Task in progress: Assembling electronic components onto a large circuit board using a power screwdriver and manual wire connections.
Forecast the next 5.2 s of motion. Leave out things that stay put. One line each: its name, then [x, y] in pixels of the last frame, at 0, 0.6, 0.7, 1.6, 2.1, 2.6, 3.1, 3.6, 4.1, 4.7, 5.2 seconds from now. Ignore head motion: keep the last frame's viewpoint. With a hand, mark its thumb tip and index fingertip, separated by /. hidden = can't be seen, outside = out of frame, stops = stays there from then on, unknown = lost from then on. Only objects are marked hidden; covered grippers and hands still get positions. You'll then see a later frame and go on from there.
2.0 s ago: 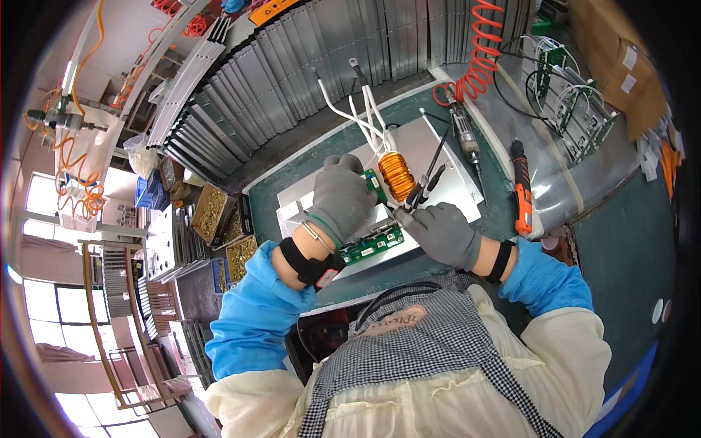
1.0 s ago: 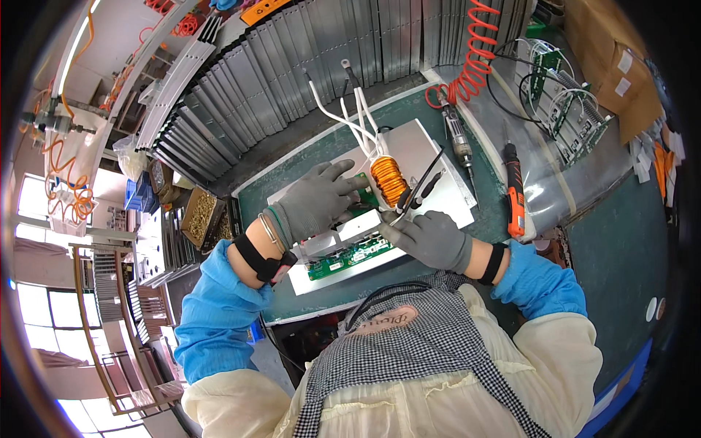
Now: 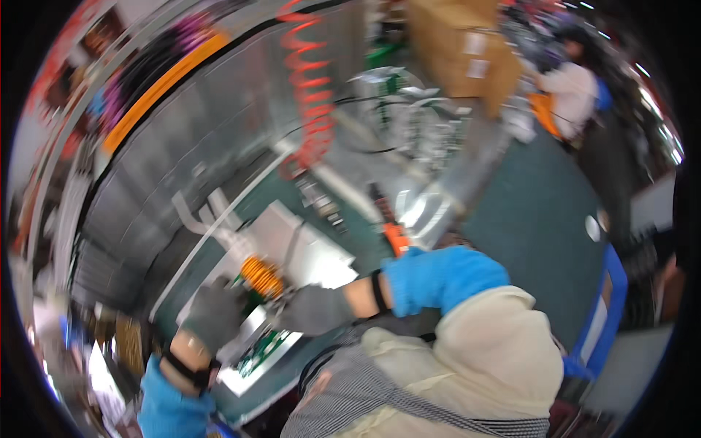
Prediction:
silver pneumatic screwdriver with red hose: [317, 198] [327, 190] [325, 191] [353, 160] [385, 161] [432, 199] [405, 238] [355, 303] [269, 338] [316, 253] [328, 140]
small brass screw: hidden hidden hidden hidden hidden hidden hidden hidden hidden [258, 339] [224, 294]
left hand: [241, 310]/[244, 300] [225, 333]/[208, 305] [218, 337]/[200, 310] [253, 417]/[250, 411] [205, 403]/[199, 404] [172, 341]/[166, 335] [173, 323]/[173, 315] [158, 327]/[160, 325] [190, 351]/[202, 345] [243, 345]/[259, 328] [272, 349]/[280, 335]
right hand: [294, 321]/[271, 315] [330, 206]/[331, 192] [328, 207]/[331, 193] [346, 153]/[341, 156] [366, 189]/[331, 173] [435, 201]/[411, 141] [271, 192]/[246, 156] [332, 317]/[302, 244] [258, 371]/[203, 309] [303, 250]/[276, 204] [319, 120]/[292, 98]

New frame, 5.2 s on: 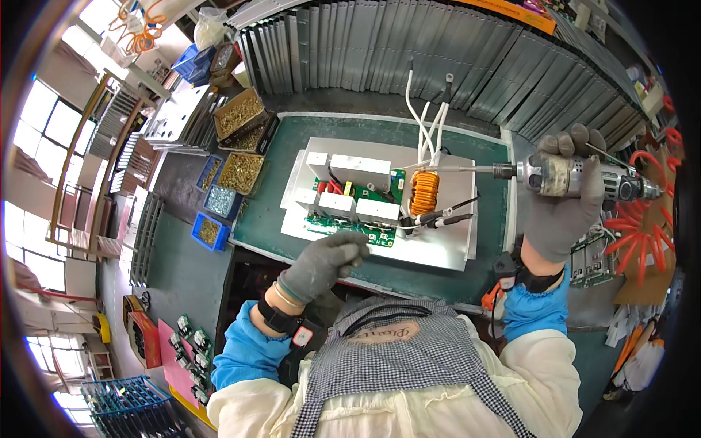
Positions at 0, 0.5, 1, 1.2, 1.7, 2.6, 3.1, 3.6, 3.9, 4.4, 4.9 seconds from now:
silver pneumatic screwdriver with red hose: [573, 178] [493, 163] [472, 168] [447, 148] [418, 132] [415, 121] [352, 127] [361, 123] [393, 126] [451, 133] [516, 147]
small brass screw: [401, 169] [385, 182] [381, 180] hidden hidden hidden hidden hidden hidden hidden hidden
left hand: [357, 238]/[368, 236] [407, 265]/[404, 237] [405, 269]/[403, 244] [410, 267]/[408, 239] [417, 264]/[408, 251] [412, 267]/[410, 241] [422, 259]/[422, 256] [422, 261]/[422, 256] [413, 263]/[414, 248] [376, 222]/[372, 210] [388, 211]/[395, 198]
right hand: [591, 166]/[586, 133] [484, 156]/[488, 128] [448, 173]/[454, 137] [411, 160]/[413, 127] [385, 163]/[379, 131] [383, 154]/[383, 133] [346, 167]/[338, 147] [353, 162]/[351, 146] [360, 157]/[360, 144] unknown

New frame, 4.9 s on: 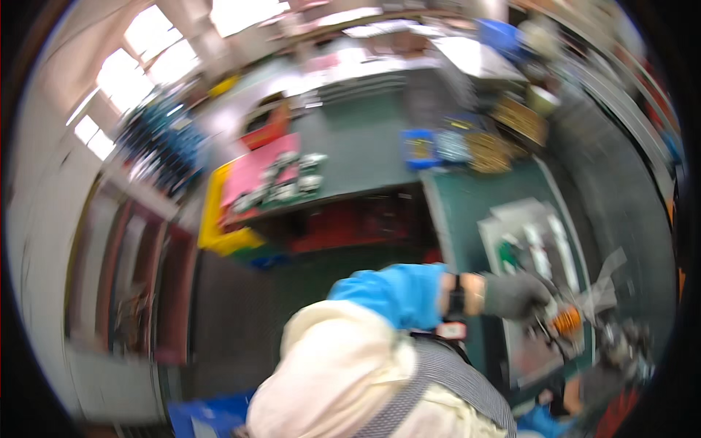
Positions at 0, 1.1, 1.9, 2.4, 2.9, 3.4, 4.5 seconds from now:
silver pneumatic screwdriver with red hose: [622, 346] [616, 351] [615, 328] [598, 297] [593, 303] [590, 220] [619, 264]
small brass screw: hidden [557, 287] [571, 274] [567, 269] hidden hidden hidden
left hand: [541, 296]/[549, 295] [559, 277]/[555, 285] [518, 316]/[509, 326] [523, 319]/[510, 331] [521, 317]/[507, 330] [521, 316]/[511, 329] [506, 317]/[500, 320]
right hand: [628, 352]/[644, 327] [628, 347]/[636, 335] [614, 321]/[631, 304] [572, 297]/[595, 272] [569, 298]/[591, 273] [569, 236]/[569, 221] [595, 265]/[604, 242]

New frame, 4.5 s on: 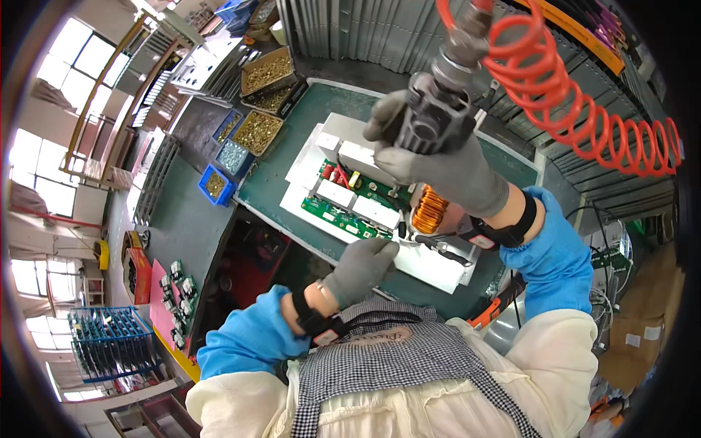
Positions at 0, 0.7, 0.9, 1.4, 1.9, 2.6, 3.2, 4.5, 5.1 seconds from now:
silver pneumatic screwdriver with red hose: [433, 115] [453, 143] [458, 149] [465, 158] [429, 122] [387, 132] [367, 115] [542, 317] [595, 298]
small brass screw: hidden hidden hidden hidden hidden hidden hidden [400, 232] [448, 200]
left hand: [393, 249]/[395, 251] [397, 260]/[394, 248] [402, 259]/[392, 250] [403, 257]/[394, 246] [406, 257]/[395, 254] [407, 259]/[395, 256] [407, 257]/[398, 251] [389, 232]/[413, 224] [388, 242]/[404, 226]
right hand: [384, 159]/[380, 115] [413, 169]/[412, 133] [416, 170]/[418, 136] [424, 177]/[426, 141] [383, 153]/[385, 116] [353, 168]/[345, 131] [338, 160]/[331, 124] [544, 309]/[581, 271] [622, 307]/[633, 273]

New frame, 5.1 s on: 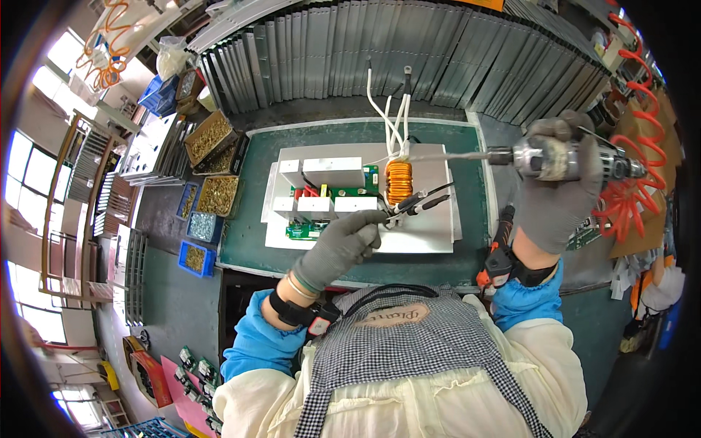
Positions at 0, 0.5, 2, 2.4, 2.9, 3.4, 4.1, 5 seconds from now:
silver pneumatic screwdriver with red hose: [561, 160] [583, 178] [586, 178] [563, 161] [522, 154] [493, 159] [429, 172] [361, 168]
small brass screw: [406, 158] [457, 148] [460, 149] [434, 156] [387, 195] [365, 220] [350, 236] hidden
black wire with ring terminal: [435, 201] [426, 200] [409, 232] [383, 241] [365, 225] [386, 239] [391, 240] [393, 241]
left hand: [374, 229]/[381, 213] [392, 224]/[389, 219] [418, 262]/[423, 261] [377, 261]/[378, 267] [332, 229]/[353, 220] [376, 230]/[386, 237] [381, 233]/[391, 242] [383, 233]/[390, 246]
right hand: [585, 148]/[577, 123] [619, 177]/[608, 149] [618, 175]/[608, 147] [602, 152]/[587, 128] [552, 134]/[536, 111] [509, 136]/[499, 110] [408, 188]/[399, 150] [338, 212]/[328, 186]

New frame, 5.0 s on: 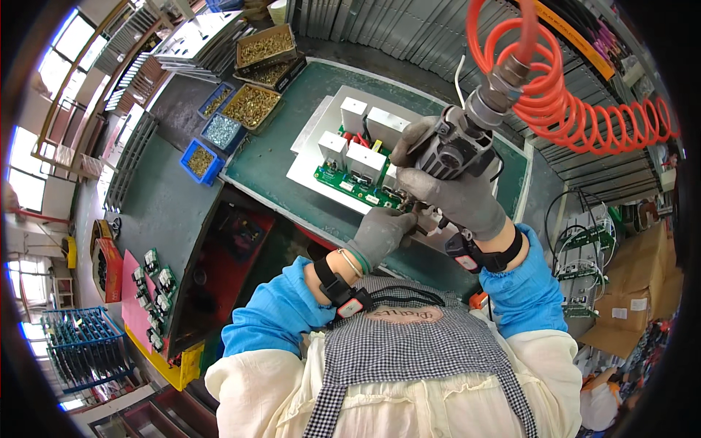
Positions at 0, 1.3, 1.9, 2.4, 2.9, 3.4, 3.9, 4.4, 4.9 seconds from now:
silver pneumatic screwdriver with red hose: [451, 146] [535, 198] [557, 191] [594, 218] [566, 202] [562, 199] [533, 203] [495, 197] [474, 169]
small brass screw: hidden [388, 202] [404, 179] [462, 170] [436, 181] [420, 183] [398, 203] [386, 212] hidden
black wire with ring terminal: [465, 219] [465, 219] [465, 219] [457, 228] [415, 227] [401, 205] [410, 223] [406, 224] [404, 224]
left hand: [411, 216]/[411, 231] [372, 188]/[387, 198] [387, 189]/[406, 199] [455, 245]/[457, 265] [386, 244]/[376, 236] [367, 190]/[385, 190] [395, 209]/[403, 218] [396, 208]/[406, 215] [401, 208]/[403, 222]
right hand: [406, 178]/[407, 146] [531, 184]/[544, 151] [561, 169]/[566, 147] [621, 217]/[623, 188] [591, 190]/[593, 168] [580, 185]/[585, 162] [528, 187]/[543, 156] [461, 190]/[483, 156] [432, 169]/[443, 134]

